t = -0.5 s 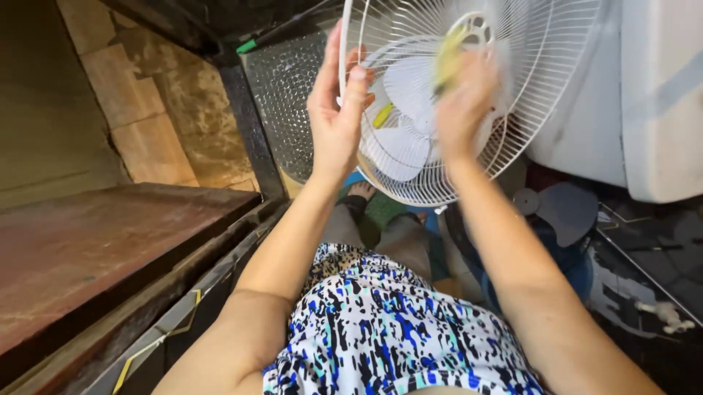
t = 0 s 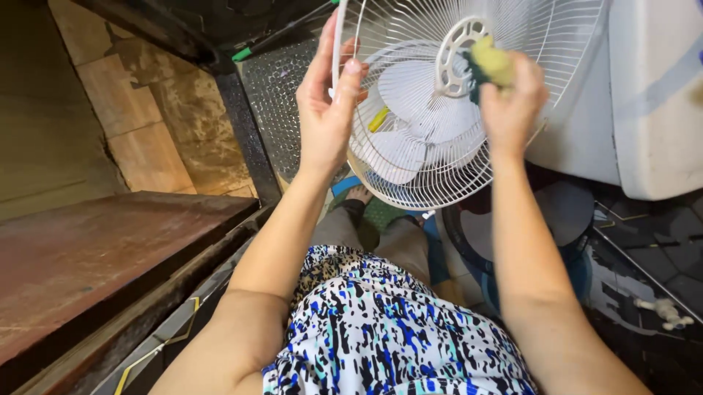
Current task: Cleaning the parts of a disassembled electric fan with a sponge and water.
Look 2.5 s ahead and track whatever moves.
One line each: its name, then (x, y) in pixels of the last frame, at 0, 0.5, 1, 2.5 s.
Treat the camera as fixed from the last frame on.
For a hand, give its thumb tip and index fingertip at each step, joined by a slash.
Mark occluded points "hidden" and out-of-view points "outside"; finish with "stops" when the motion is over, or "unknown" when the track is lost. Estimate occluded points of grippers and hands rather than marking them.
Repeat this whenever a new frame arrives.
white wire fan guard: (467, 64) (439, 68) (453, 77) (474, 112)
yellow and green sponge: (488, 66) (470, 100) (459, 105) (394, 59)
left hand: (357, 72)/(333, 25) (429, 95)/(403, 16) (437, 173)/(399, 103) (396, 126)/(382, 75)
right hand: (494, 83)/(507, 61) (459, 69)/(458, 64) (463, 68)/(453, 64) (439, 64)/(452, 57)

